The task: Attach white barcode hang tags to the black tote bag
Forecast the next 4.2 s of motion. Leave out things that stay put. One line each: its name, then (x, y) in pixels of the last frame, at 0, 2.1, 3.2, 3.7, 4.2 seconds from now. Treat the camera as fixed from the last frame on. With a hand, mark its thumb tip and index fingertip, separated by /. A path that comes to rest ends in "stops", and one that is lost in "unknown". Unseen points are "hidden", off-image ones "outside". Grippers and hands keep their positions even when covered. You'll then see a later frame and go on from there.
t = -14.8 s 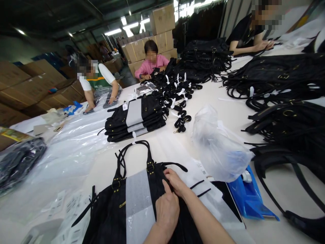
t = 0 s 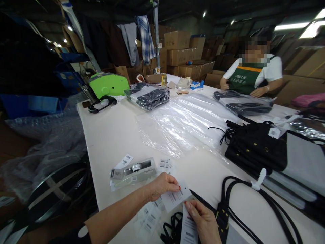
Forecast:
black tote bag with grey band: (223, 232) outside outside outside outside
rectangular white barcode tag: (175, 197) hidden outside outside outside
left hand: (181, 190)/(179, 191) (217, 223)/(221, 218) (214, 212)/(211, 215) (224, 242)/outside (227, 239)/(225, 238)
right hand: (186, 202)/(185, 212) outside outside outside (238, 240)/(232, 242)

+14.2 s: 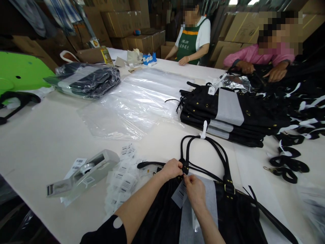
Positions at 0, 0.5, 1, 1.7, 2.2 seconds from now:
rounded white barcode tag with string: (196, 221) (193, 215) (191, 211) (186, 209) (184, 202)
left hand: (180, 174)/(183, 174) (179, 174)/(181, 175) (176, 175)/(181, 173) (174, 171)/(180, 174) (174, 168)/(177, 168)
right hand: (185, 174)/(186, 184) (184, 173)/(184, 182) (183, 174)/(183, 179) (181, 172)/(181, 177) (177, 182)/(180, 177)

